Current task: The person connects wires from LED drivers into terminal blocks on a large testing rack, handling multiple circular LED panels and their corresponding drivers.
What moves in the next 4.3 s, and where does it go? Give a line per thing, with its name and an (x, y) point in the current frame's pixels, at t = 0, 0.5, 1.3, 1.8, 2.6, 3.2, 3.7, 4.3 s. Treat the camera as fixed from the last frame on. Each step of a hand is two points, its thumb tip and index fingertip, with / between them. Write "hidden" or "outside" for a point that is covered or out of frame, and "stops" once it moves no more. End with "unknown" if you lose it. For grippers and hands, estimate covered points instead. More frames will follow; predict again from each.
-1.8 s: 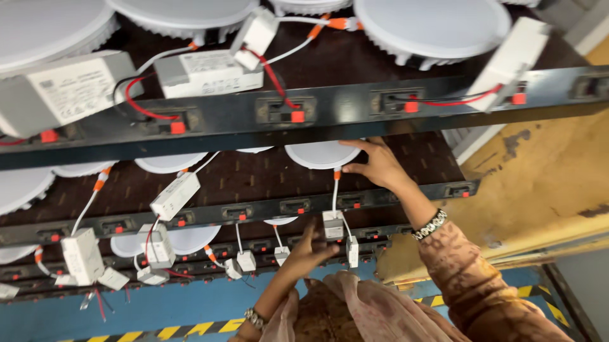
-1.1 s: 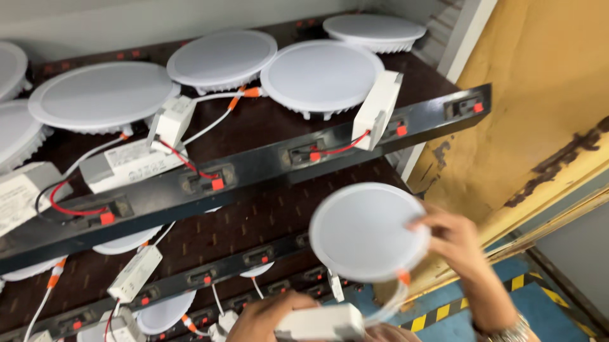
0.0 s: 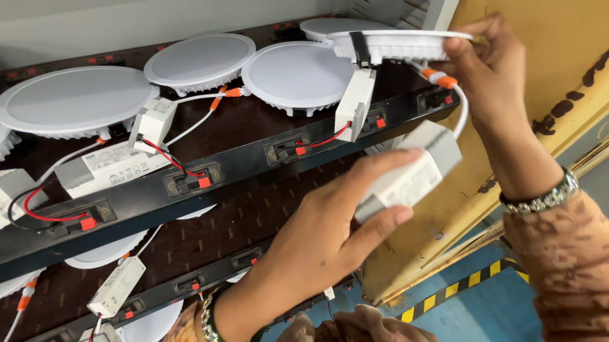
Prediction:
round LED panel: (400, 45) (390, 54) (449, 26) (507, 81) (437, 28) (353, 4) (336, 31) (349, 33)
white LED driver box with wires: (409, 173) (414, 195) (392, 192) (430, 228) (421, 180) (422, 141) (428, 119) (419, 117)
round LED panel: (341, 27) (341, 27) (341, 27) (356, 29) (276, 23) (269, 21) (264, 19) (264, 19)
left hand: (406, 215)/(408, 153) (418, 232)/(394, 160) (382, 269)/(370, 212) (383, 48)/(384, 16) (296, 29)/(281, 11) (286, 53)/(286, 32) (299, 200)/(302, 191) (367, 315)/(373, 281)
right hand: (452, 37)/(459, 32) (431, 45)/(444, 37) (517, 69)/(503, 67) (565, 145)/(549, 132) (510, 39)/(518, 43) outside (350, 34)/(363, 28) (439, 182)/(417, 171)

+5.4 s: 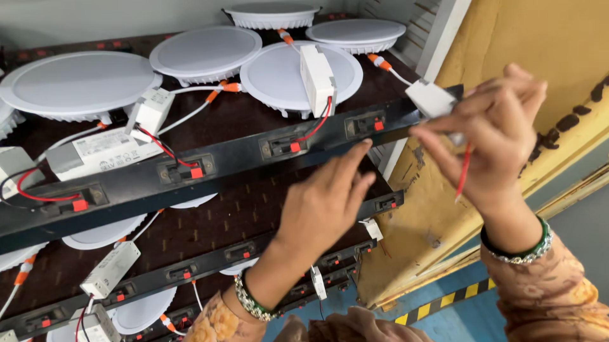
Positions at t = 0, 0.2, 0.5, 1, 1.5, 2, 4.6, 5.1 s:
white LED driver box with wires: (435, 105) (428, 111) (422, 109) (420, 105) (419, 104) (418, 118) hidden hidden
left hand: (371, 173)/(363, 139) (371, 187)/(360, 134) (370, 184)/(363, 129) (358, 177)/(363, 131) (346, 178)/(363, 132) (361, 193)/(352, 136) outside/(231, 322) outside
right hand: (408, 129)/(434, 122) (394, 139)/(418, 139) (389, 143)/(406, 142) (384, 141)/(402, 141) (383, 141)/(400, 140) (411, 180)/(419, 166) unknown

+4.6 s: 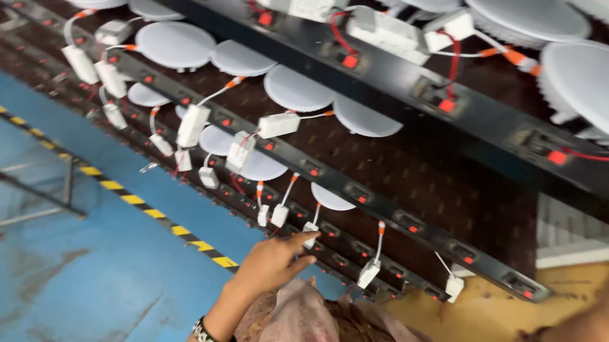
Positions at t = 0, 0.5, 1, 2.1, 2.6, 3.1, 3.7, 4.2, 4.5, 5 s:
round LED panel: (366, 116) (366, 116) (366, 116) (384, 252) outside outside outside outside stops
white LED driver box with wires: (278, 124) (278, 124) (282, 120) (246, 197) (467, 313) outside outside outside outside outside
left hand: (314, 261)/(320, 231) (252, 209)/(257, 186) (279, 134)/(271, 114) (255, 214)/(280, 195) (382, 285)/(422, 262) outside outside outside outside outside

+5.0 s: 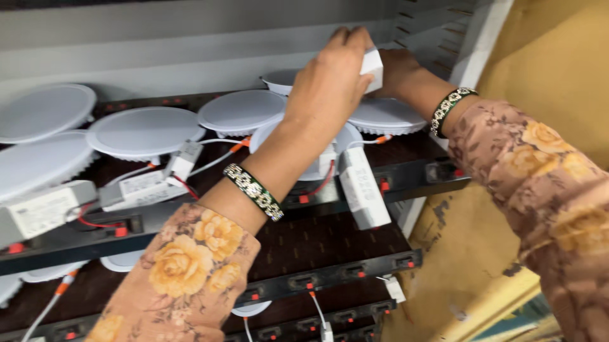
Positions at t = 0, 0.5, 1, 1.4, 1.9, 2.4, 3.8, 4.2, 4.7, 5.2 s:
white LED driver box with wires: (371, 69) (387, 54) (401, 107) (466, 131) (481, 160) (492, 161) (490, 154) stops
left hand: (369, 78)/(360, 46) (386, 71)/(381, 34) (404, 123)/(399, 89) (434, 142)/(423, 129) (486, 209)/(488, 198) (463, 209)/(460, 201) (450, 214)/(450, 174) (460, 210)/(448, 170) (456, 195)/(461, 191) (463, 199)/(463, 190)
right hand: (352, 99)/(359, 75) (371, 78)/(369, 64) (414, 140)/(415, 73) (464, 145)/(455, 117) (502, 200)/(506, 187) (498, 208)/(504, 193) (471, 176)/(482, 178) (478, 178)/(487, 180) (478, 192)/(489, 190) (480, 180)/(492, 182)

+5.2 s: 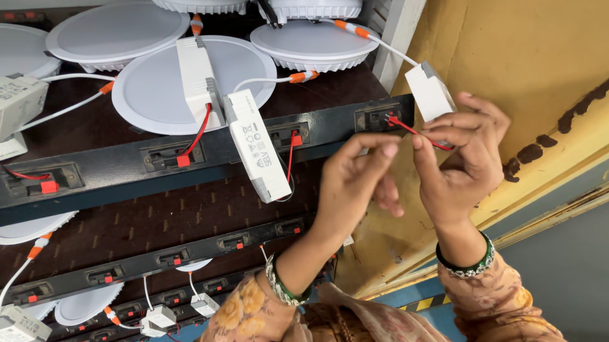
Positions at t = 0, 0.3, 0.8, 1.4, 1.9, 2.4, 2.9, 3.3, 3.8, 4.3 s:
white LED driver box with wires: (430, 93) (430, 91) (429, 89) (429, 99) (430, 101) (429, 99) (430, 76) (320, 67) hidden hidden
left hand: (391, 154)/(395, 143) (380, 163)/(377, 124) (366, 165)/(379, 126) (387, 171)/(396, 126) (381, 171)/(394, 127) (383, 183)/(393, 134) (312, 297)/(309, 265) (273, 334)/(264, 304) outside outside
right hand: (414, 130)/(427, 133) (407, 127)/(419, 126) (399, 126)/(411, 127) (430, 129)/(439, 128) (423, 132)/(430, 129) (413, 130)/(427, 122) (425, 123)/(435, 83) (322, 101)/(298, 61) outside outside

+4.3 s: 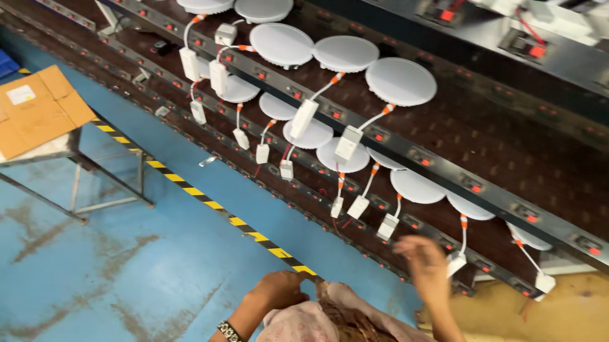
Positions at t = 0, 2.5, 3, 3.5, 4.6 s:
round LED panel: (401, 81) (401, 81) (401, 81) (401, 81) (407, 101)
white LED driver box with wires: (349, 143) (349, 143) (349, 143) (349, 143) (357, 152)
right hand: (406, 246)/(402, 237) (296, 168)/(290, 172) (288, 162)/(282, 168) (389, 107)/(379, 104) (437, 105)/(430, 110)

